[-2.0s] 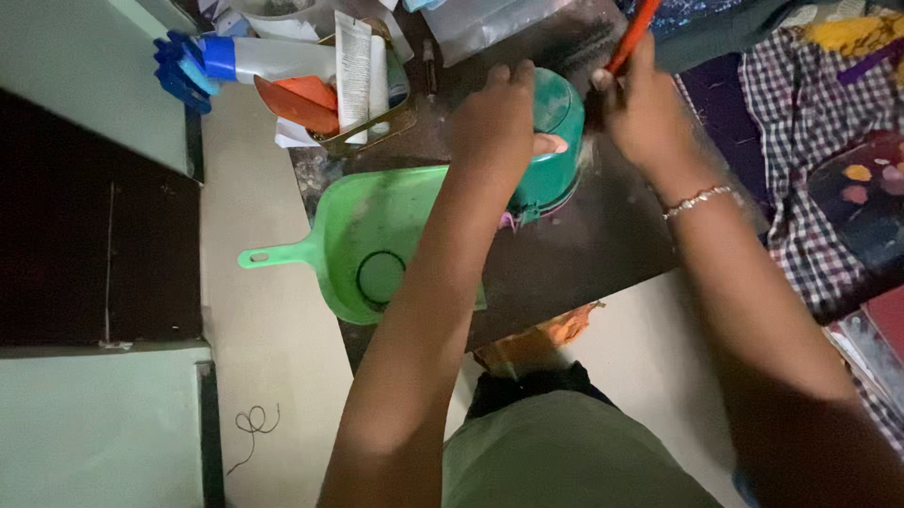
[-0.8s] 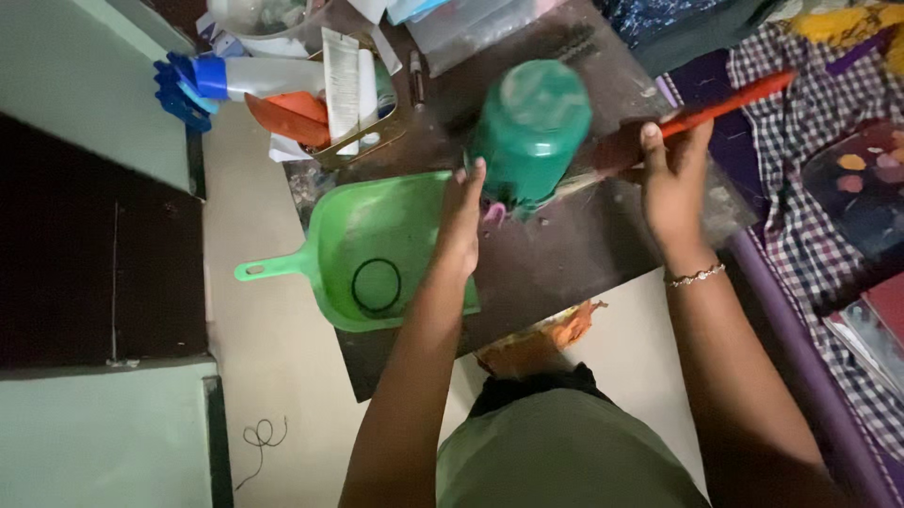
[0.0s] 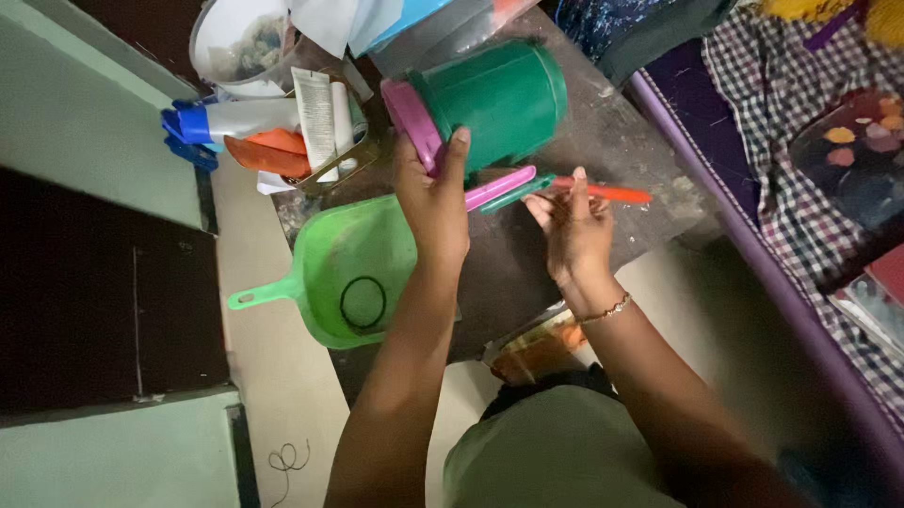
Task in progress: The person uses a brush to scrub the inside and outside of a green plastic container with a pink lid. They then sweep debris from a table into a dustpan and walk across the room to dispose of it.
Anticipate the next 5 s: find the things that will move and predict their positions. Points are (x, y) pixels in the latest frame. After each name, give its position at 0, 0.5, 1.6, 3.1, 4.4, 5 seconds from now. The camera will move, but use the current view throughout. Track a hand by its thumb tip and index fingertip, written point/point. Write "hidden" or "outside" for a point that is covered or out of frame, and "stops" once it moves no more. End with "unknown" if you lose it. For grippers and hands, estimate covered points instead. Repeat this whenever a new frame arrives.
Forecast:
green plastic mug container with pink lid: (477, 116) (503, 116) (450, 124) (385, 145) (356, 150) (354, 151)
paintbrush with orange-red handle: (568, 185) (583, 177) (566, 181) (498, 198) (556, 201) (530, 187)
left hand: (462, 135)/(441, 116) (498, 141)/(475, 118) (425, 146)/(403, 136) (343, 159)/(335, 137) (331, 174)/(302, 149) (338, 178)/(318, 166)
right hand: (580, 172)/(564, 186) (563, 171)/(580, 174) (557, 172)/(563, 176) (504, 186)/(513, 190) (535, 194)/(555, 196) (508, 185)/(528, 184)

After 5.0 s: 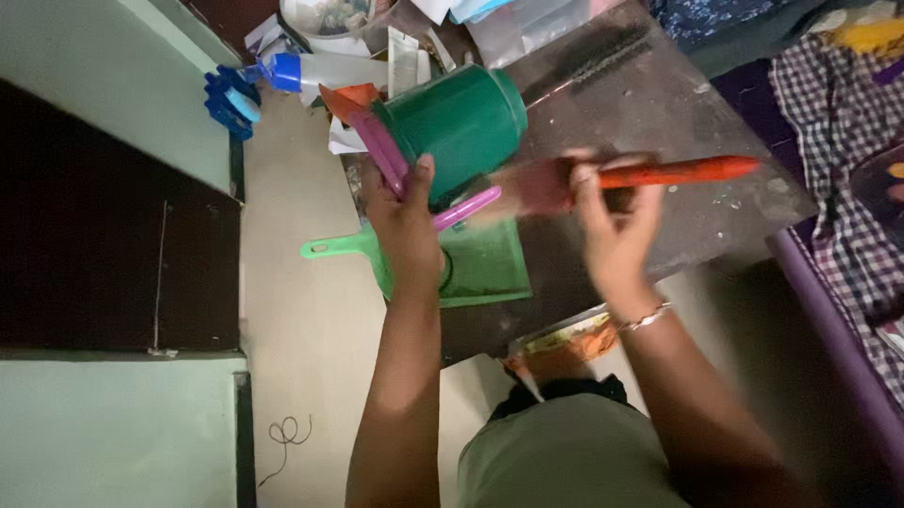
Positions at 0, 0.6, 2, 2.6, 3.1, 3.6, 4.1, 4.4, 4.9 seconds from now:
green plastic mug container with pink lid: (441, 135) (424, 147) (457, 150) (463, 162) (458, 166) (439, 171) (452, 184) (465, 189) (460, 196)
paintbrush with orange-red handle: (607, 179) (643, 204) (559, 179) (551, 193) (539, 198) (525, 143) (526, 97) (537, 76) (552, 54)
left hand: (424, 160)/(404, 149) (413, 164)/(390, 151) (411, 195)/(404, 169) (423, 201)/(416, 181) (422, 203)/(415, 188) (405, 210)/(399, 195) (415, 215)/(407, 200) (424, 232)/(416, 215) (417, 236)/(407, 221)
right hand: (585, 176)/(606, 176) (611, 194)/(642, 192) (541, 187)/(561, 170) (519, 214)/(533, 197) (513, 218)/(522, 203) (503, 151)/(523, 133) (518, 88)/(523, 84) (532, 62)/(536, 62) (547, 51)/(557, 41)

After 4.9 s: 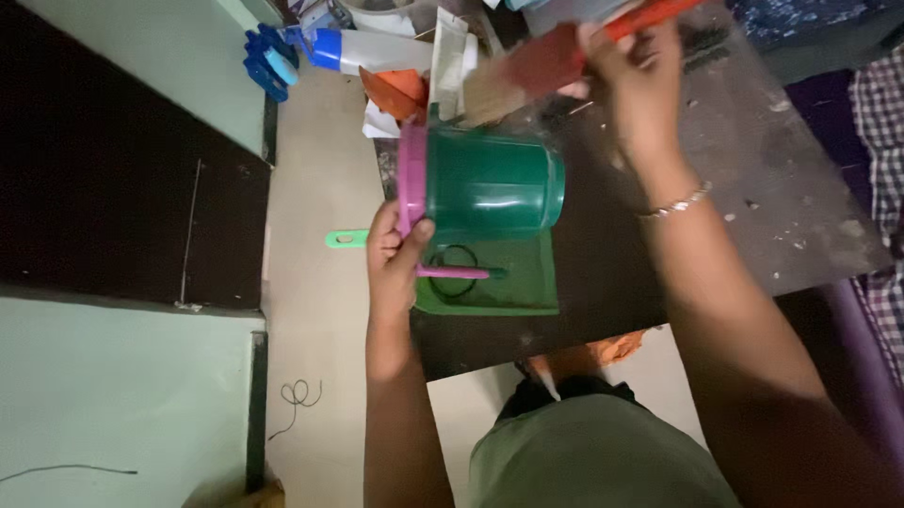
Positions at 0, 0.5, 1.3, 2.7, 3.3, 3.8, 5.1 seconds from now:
green plastic mug container with pink lid: (480, 183) (464, 187) (454, 179) (434, 158) (433, 167) (454, 174) (426, 176)
paintbrush with orange-red handle: (596, 38) (682, 74) (646, 189) (659, 195) (659, 169) (649, 161) (613, 196)
left hand: (432, 222)/(423, 206) (421, 210)/(414, 206) (408, 197)/(398, 202) (367, 201)/(371, 185) (365, 209)/(370, 192) (392, 203)/(396, 176) (379, 178)/(375, 160)
right hand: (591, 35)/(603, 24) (665, 78)/(686, 71) (628, 187)/(648, 183) (663, 186)/(664, 190) (647, 166)/(660, 170) (627, 178)/(647, 168) (579, 201)/(584, 198)

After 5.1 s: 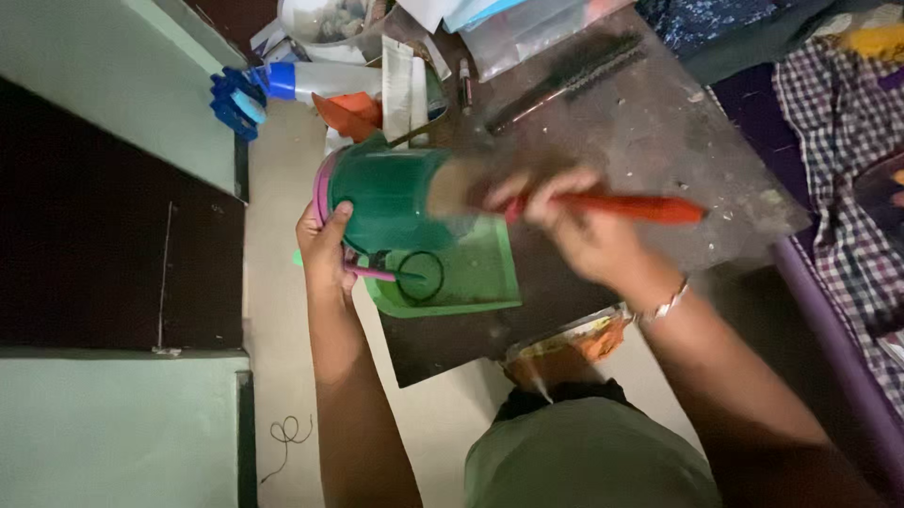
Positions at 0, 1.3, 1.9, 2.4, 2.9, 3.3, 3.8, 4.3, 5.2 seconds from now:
green plastic mug container with pink lid: (395, 199) (413, 207) (386, 199) (382, 200) (386, 200) (383, 197) (386, 194) (399, 205) (399, 190)
paintbrush with orange-red handle: (558, 202) (587, 129) (570, 207) (586, 190) (587, 175) (565, 237) (540, 273) (576, 185) (567, 162)
left hand: (349, 205)/(346, 188) (364, 210)/(359, 183) (329, 210)/(331, 187) (327, 209)/(331, 188) (332, 207)/(334, 187) (328, 208)/(329, 187) (332, 207)/(332, 186) (340, 212)/(344, 194) (334, 226)/(331, 191)
right hand: (527, 210)/(532, 206) (582, 123)/(589, 122) (550, 213)/(559, 202) (559, 205)/(559, 203) (566, 189)/(576, 177) (545, 248)/(559, 236) (525, 273)/(524, 267) (549, 192)/(556, 198) (558, 159)/(563, 154)

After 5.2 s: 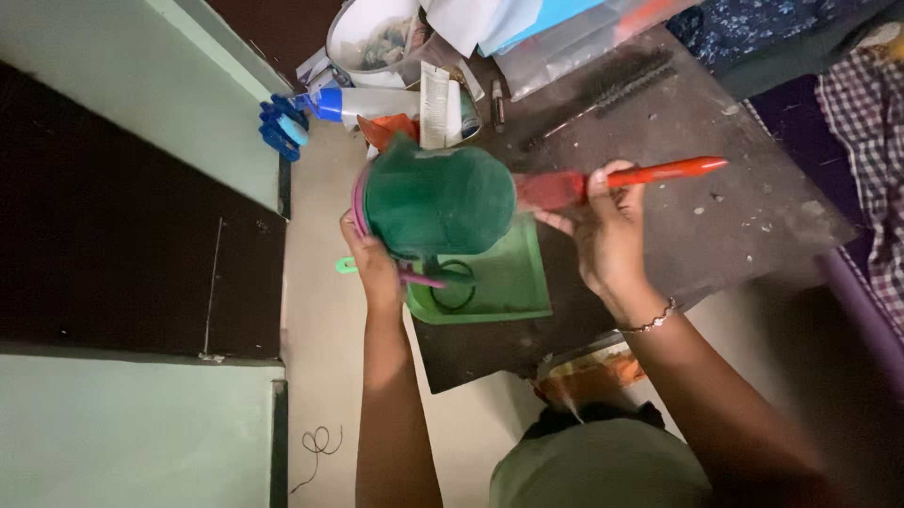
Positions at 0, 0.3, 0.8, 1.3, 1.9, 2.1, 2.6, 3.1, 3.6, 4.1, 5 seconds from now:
green plastic mug container with pink lid: (435, 202) (472, 210) (465, 210) (462, 209) (469, 216) (471, 210) (470, 206) (463, 208) (487, 196) (504, 180) (507, 130)
paintbrush with orange-red handle: (605, 181) (618, 170) (642, 158) (531, 237) (558, 196) (577, 187) (591, 180) (522, 230) (596, 157) (589, 152) (648, 147)
left hand: (372, 234)/(369, 201) (423, 234)/(407, 198) (423, 214)/(405, 215) (418, 204)/(407, 203) (423, 200)/(414, 202) (414, 202)/(412, 199) (408, 196)/(409, 190) (421, 189)/(416, 197) (438, 172)/(430, 158) (476, 141)/(466, 129) (497, 105)/(466, 95)
right hand: (597, 177)/(601, 173) (614, 165)/(620, 162) (597, 170)/(637, 150) (522, 239)/(512, 230) (535, 198)/(530, 186) (563, 192)/(560, 184) (559, 182)/(557, 176) (516, 223)/(493, 218) (558, 171)/(562, 143) (558, 130)/(563, 148) (620, 118)/(610, 147)

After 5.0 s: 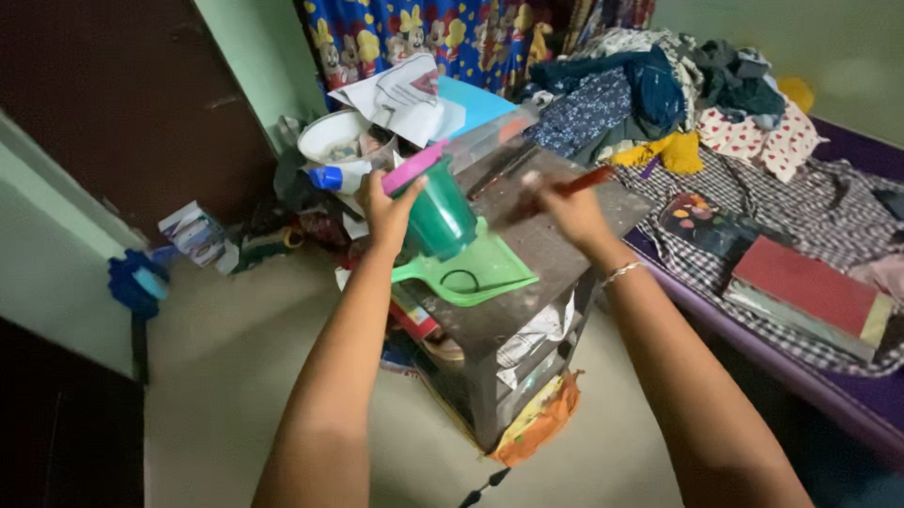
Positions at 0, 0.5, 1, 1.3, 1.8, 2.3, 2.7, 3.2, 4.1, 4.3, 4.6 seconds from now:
green plastic mug container with pink lid: (432, 202) (446, 175) (485, 180) (504, 167) (489, 181) (492, 174) (500, 176) (482, 177) (480, 191) (475, 190) (467, 184)
paintbrush with orange-red handle: (554, 193) (571, 179) (518, 186) (499, 193) (521, 182) (548, 233) (565, 231) (558, 222) (603, 230) (575, 248) (576, 246)
left hand: (422, 183)/(393, 178) (435, 158)/(413, 151) (460, 148)/(449, 138) (451, 144)/(461, 143) (442, 151)/(446, 147) (433, 156)/(438, 151) (451, 159)/(454, 141) (432, 142)/(424, 136) (442, 171)/(434, 166) (439, 170)/(428, 163) (430, 167)/(416, 156)
right hand: (534, 176)/(526, 198) (552, 150)/(537, 172) (523, 161)/(513, 180) (480, 180)/(480, 178) (506, 159)/(509, 162) (555, 208)/(529, 208) (557, 206)/(545, 196) (549, 192)/(536, 189) (585, 209)/(575, 213) (565, 223)/(551, 236) (570, 218)/(559, 232)

